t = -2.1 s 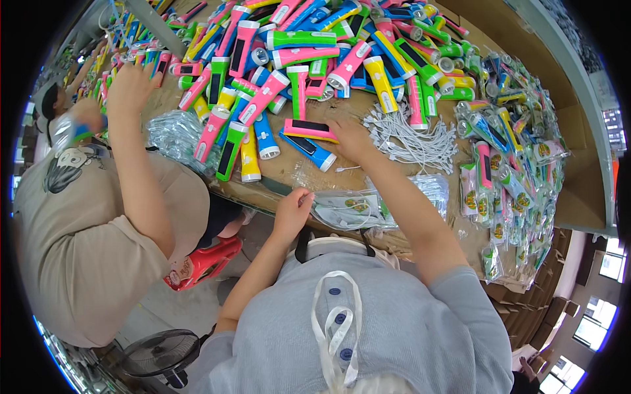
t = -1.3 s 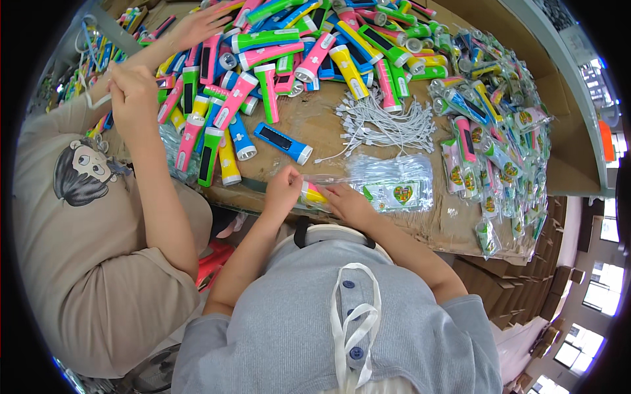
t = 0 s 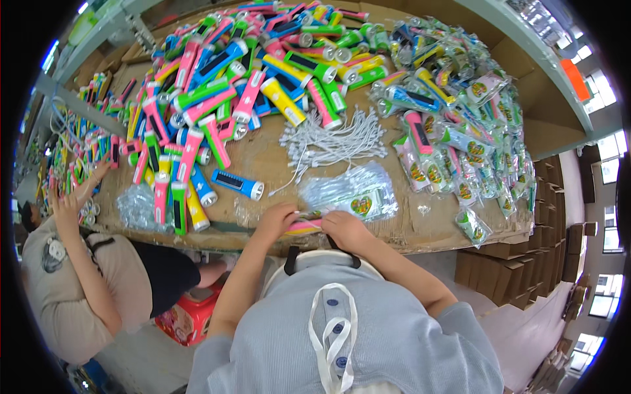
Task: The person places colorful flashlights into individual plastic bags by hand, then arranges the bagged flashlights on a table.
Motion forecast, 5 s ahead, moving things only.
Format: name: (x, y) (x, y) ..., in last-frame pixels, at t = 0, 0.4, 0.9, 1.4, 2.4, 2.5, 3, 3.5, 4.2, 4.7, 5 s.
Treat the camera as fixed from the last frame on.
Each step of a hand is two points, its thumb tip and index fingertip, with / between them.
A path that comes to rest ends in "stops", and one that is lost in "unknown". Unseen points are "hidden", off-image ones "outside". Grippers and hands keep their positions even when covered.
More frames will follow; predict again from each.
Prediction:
pink and yellow flashlight: (306, 227) (416, 86) hidden hidden hidden hidden hidden hidden hidden hidden hidden
clear printed plastic bag: (308, 221) (422, 90) hidden hidden hidden hidden hidden hidden hidden hidden hidden
clear printed plastic bag: hidden (288, 204) (314, 227) (310, 224) (308, 241) (298, 221) (296, 231) (286, 236) (271, 225) (278, 235) (277, 233)
short white cable: hidden hidden hidden hidden hidden hidden (339, 138) (278, 228) (247, 210) (278, 233) (277, 239)
left hand: (299, 221)/(297, 216) (276, 205)/(273, 205) (310, 222)/(307, 219) (298, 231)/(295, 227) (291, 246)/(292, 238) (280, 244)/(280, 238) (282, 243)/(277, 241) (278, 246)/(277, 240) (256, 232)/(258, 226) (253, 238)/(255, 233) (247, 234)/(250, 228)
right hand: (330, 233)/(325, 229) (461, 98)/(460, 95) (318, 225)/(318, 218) (327, 224)/(325, 214) (307, 233)/(306, 230) (315, 205)/(318, 203) (338, 134)/(341, 132) (285, 229)/(304, 244) (276, 216)/(276, 213) (301, 236)/(305, 233) (275, 223)/(274, 218)

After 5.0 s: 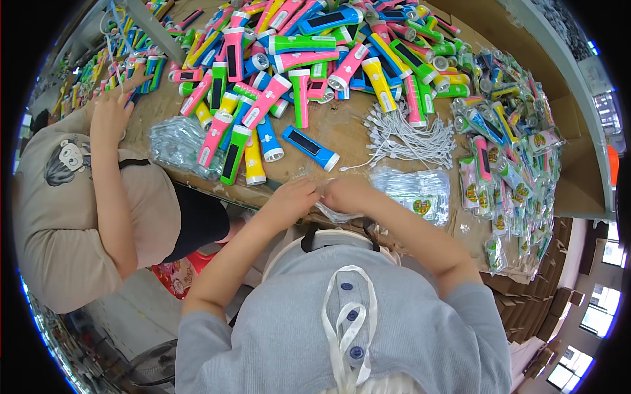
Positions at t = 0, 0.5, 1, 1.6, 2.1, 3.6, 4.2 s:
blue and pink flashlight: (311, 148) (349, 140) (333, 206) (356, 217) (381, 214) hidden hidden
clear printed plastic bag: (337, 211) (338, 209) (331, 214) (357, 221) (387, 218) hidden hidden
clear printed plastic bag: hidden hidden hidden hidden hidden (394, 219) (380, 216)
left hand: (311, 204)/(316, 198) (302, 204)/(307, 198) (306, 205)/(314, 204) (321, 215)/(328, 213) (399, 225)/(397, 218) (389, 219)/(390, 212) (373, 214)/(372, 210)
right hand: (333, 200)/(332, 194) (342, 148)/(361, 122) (341, 219)/(338, 194) (390, 218)/(388, 210) (402, 224)/(410, 215) (401, 220)/(405, 215) (385, 214)/(386, 212)

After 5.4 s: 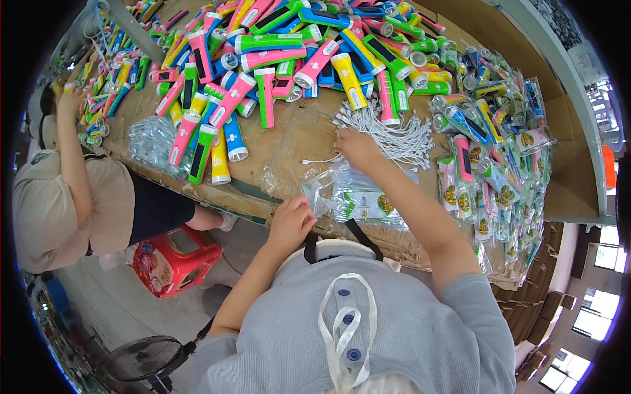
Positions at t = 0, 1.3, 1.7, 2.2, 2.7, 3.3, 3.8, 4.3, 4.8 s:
yellow and green flashlight: (349, 81) (349, 81) (349, 81) (346, 87) (316, 193) (324, 210) (321, 218) (548, 119) hidden
clear printed plastic bag: (317, 194) (317, 198) (326, 212) (325, 208) (313, 212) (325, 212) (320, 218) (544, 127) hidden
short white cable: (323, 160) (316, 195) (323, 220) (323, 216) hidden hidden hidden hidden hidden
left hand: (315, 219)/(310, 216) (294, 183)/(300, 174) (319, 189)/(318, 185) (298, 187)/(296, 186) (295, 185)/(292, 176) (309, 204)/(311, 191) (347, 212)/(344, 207) (284, 206)/(287, 202) (285, 203)/(288, 200)
right hand: (346, 151)/(342, 148) (331, 210)/(340, 214) (325, 214)/(327, 213) (341, 96)/(364, 86) (333, 217)/(329, 193) (348, 216)/(347, 210) (349, 214)/(358, 207) (544, 148)/(544, 145) (378, 195)/(385, 188)

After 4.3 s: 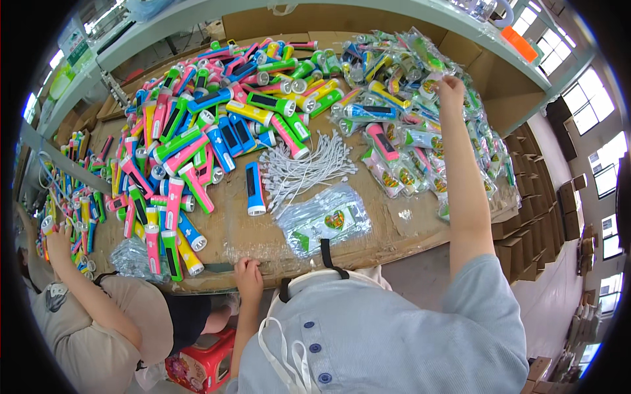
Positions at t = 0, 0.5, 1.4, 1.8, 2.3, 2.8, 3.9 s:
pink and yellow flashlight: hidden hidden (286, 231) (286, 231) (286, 231) (286, 231) (290, 260)
clear printed plastic bag: (323, 228) (321, 231) (300, 259) (298, 276) (283, 278) (283, 268) (290, 266)
left hand: (257, 268)/(257, 264) (256, 266)/(257, 262) (289, 261)/(291, 253) (292, 282)/(291, 278) (278, 283)/(277, 276) (270, 268)/(257, 256) (256, 254)/(251, 248)
right hand: (442, 80)/(442, 78) (329, 218)/(330, 209) (319, 254)/(318, 245) (307, 275)/(304, 271) (287, 266)/(287, 265) (286, 261)/(284, 256) (289, 236)/(284, 232)

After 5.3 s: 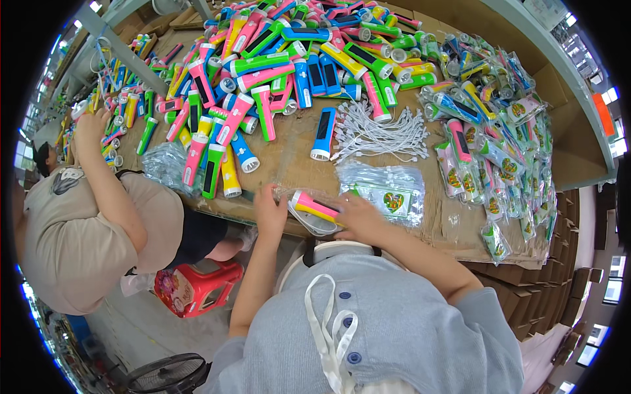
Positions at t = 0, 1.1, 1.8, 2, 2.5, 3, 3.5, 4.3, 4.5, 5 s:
pink and yellow flashlight: (315, 208) (480, 76) hidden hidden hidden hidden hidden hidden hidden hidden
clear printed plastic bag: (314, 217) (488, 80) hidden hidden hidden hidden hidden hidden hidden hidden
clear printed plastic bag: hidden (374, 198) (374, 198) (374, 198) (369, 198) (362, 227) (346, 235) (323, 212) (322, 219) (322, 232)
left hand: (285, 193)/(278, 188) (319, 187)/(321, 182) outside outside (237, 340)/(219, 330) (355, 229)/(353, 219) (339, 229)/(336, 224) (308, 215)/(295, 202) (300, 212)/(294, 199) (292, 233)/(287, 227)
right hand: (340, 231)/(343, 224) (519, 97)/(523, 100) (390, 188)/(392, 180) (385, 191)/(388, 182) (383, 192)/(390, 187) (364, 224)/(369, 222) (351, 232)/(351, 225) (340, 202)/(342, 196) (330, 205)/(330, 199) (301, 168)/(310, 151)

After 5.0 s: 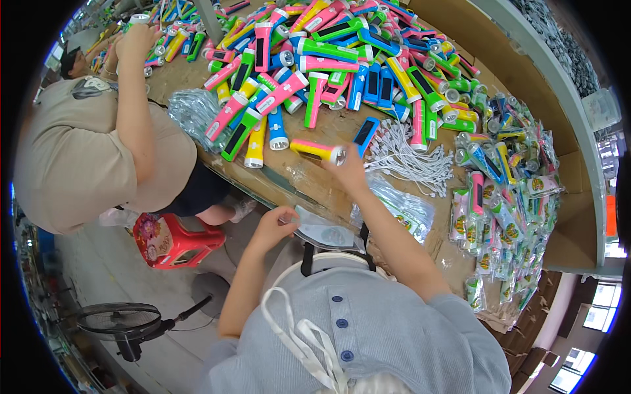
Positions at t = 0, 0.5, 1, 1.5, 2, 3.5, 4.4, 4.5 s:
pink and yellow flashlight: (317, 152) (305, 174) (327, 221) (355, 230) (346, 222) (328, 210) (340, 219) (337, 218)
clear printed plastic bag: (326, 231) (331, 223) (331, 237) (348, 234) (342, 229) (322, 216) (337, 224) (334, 224)
short white cable: hidden hidden hidden hidden (416, 157) (323, 200) (337, 202) (335, 202)
left hand: (298, 223)/(296, 216) (318, 209)/(315, 209) (313, 210)/(316, 204) (326, 201)/(326, 197) (312, 202)/(309, 199) (318, 199)/(324, 191) (312, 213)/(320, 196) (314, 215)/(324, 197)
right hand: (328, 164)/(342, 151) (314, 180)/(324, 162) (334, 235)/(338, 215) (356, 218)/(360, 216) (419, 158)/(421, 160) (324, 221)/(328, 213) (344, 211)/(342, 215) (343, 208)/(341, 215)

